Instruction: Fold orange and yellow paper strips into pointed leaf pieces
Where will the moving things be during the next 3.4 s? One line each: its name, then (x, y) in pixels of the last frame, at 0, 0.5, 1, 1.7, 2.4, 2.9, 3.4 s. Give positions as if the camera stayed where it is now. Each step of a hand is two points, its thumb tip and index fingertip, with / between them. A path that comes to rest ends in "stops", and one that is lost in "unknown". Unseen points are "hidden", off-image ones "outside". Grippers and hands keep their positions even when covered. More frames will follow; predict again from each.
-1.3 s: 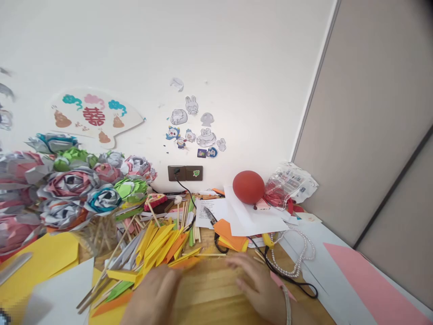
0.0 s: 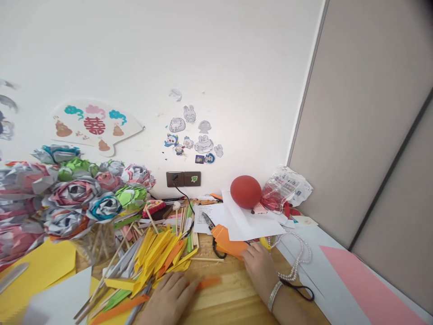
folded orange paper strip: (202, 284) (201, 300) (205, 308) (209, 318) (205, 314) (211, 308) (214, 310)
left hand: (185, 292)/(201, 283) (193, 296)/(195, 305) (195, 302)/(201, 310) outside (208, 312)/(210, 315) (207, 312)/(207, 312) (201, 315)/(213, 321)
right hand: (245, 254)/(243, 262) (245, 254)/(243, 263) outside/(208, 319) (217, 312)/(221, 317) (217, 314)/(207, 312) (217, 323)/(215, 315) (221, 317)/(208, 308)

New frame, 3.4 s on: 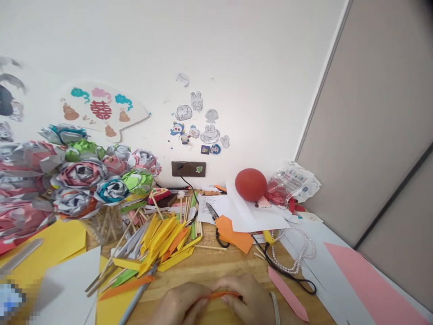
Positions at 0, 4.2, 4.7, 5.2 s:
right hand: (223, 301)/(210, 292) (232, 296)/(232, 286) (235, 288)/(230, 287) (233, 284)/(229, 286)

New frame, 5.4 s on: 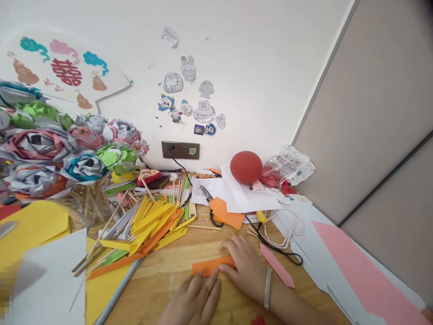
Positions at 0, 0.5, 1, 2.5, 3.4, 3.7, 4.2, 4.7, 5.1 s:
right hand: (220, 266)/(220, 254) (231, 263)/(230, 247) (225, 265)/(227, 252) (213, 285)/(214, 284) (212, 278)/(213, 278) (211, 309)/(205, 303) (227, 281)/(222, 280) (216, 310)/(211, 314) (232, 268)/(230, 269)

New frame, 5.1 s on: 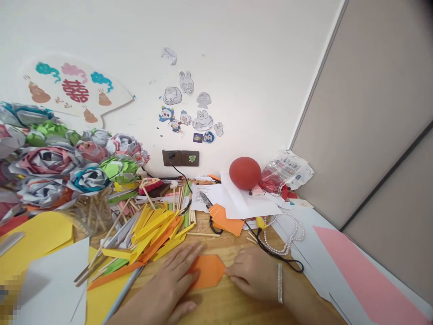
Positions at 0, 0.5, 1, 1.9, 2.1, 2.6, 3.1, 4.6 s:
folded orange paper strip: (206, 272) (213, 291) (211, 286) (208, 274) (208, 271) (207, 269) stops
left hand: (193, 302)/(203, 278) (201, 303)/(213, 322) (197, 299)/(210, 315) (203, 285)/(205, 298) (203, 279)/(206, 289) (206, 277)/(205, 285) (203, 277)/(202, 285) (190, 274)/(201, 269)
right hand: (232, 276)/(230, 277) (227, 310)/(217, 301) (218, 302)/(217, 302) (217, 287)/(218, 285) (215, 283)/(216, 282) (213, 278)/(214, 279) (214, 298)/(210, 299) (218, 278)/(224, 274)

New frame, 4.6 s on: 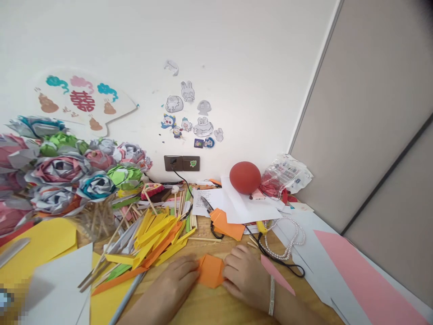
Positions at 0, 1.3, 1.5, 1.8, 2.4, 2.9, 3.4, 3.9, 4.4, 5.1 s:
folded orange paper strip: (211, 271) (208, 268) (209, 269) (208, 268) (211, 268) (208, 294) (209, 276) (206, 273) stops
left hand: (192, 278)/(203, 274) (197, 273)/(196, 281) (194, 275)/(194, 280) (200, 279)/(208, 276) (193, 279)/(201, 280) (205, 299)/(212, 283) (203, 287)/(202, 278) (195, 278)/(200, 280) (194, 275)/(198, 281) (194, 271)/(196, 276)
right hand: (220, 283)/(225, 278) (218, 272)/(222, 275) (218, 271)/(222, 274) (214, 271)/(215, 268) (232, 278)/(223, 280) (223, 276)/(208, 274) (218, 282)/(225, 276) (215, 276)/(216, 276) unknown

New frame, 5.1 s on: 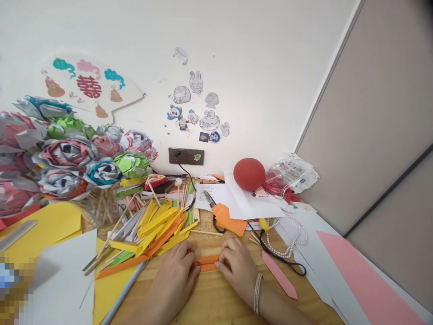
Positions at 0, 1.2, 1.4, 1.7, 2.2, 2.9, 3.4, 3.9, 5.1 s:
folded orange paper strip: (208, 264) (210, 261) (210, 261) (209, 260) (209, 263) (204, 277) (206, 279) (210, 282) (209, 270)
left hand: (195, 263)/(198, 268) (188, 279)/(204, 269) (188, 279)/(203, 267) (190, 277)/(201, 270) (196, 269)/(202, 269) (197, 273)/(199, 281) (200, 280)/(207, 277) (205, 277)/(205, 294) (205, 273)/(200, 273)
right hand: (218, 262)/(221, 266) (221, 266)/(223, 267) (221, 263)/(220, 263) (212, 268)/(205, 268) (227, 274)/(215, 273) (213, 284)/(209, 287) (212, 278)/(213, 277) (210, 276)/(209, 279) (219, 273)/(211, 273)

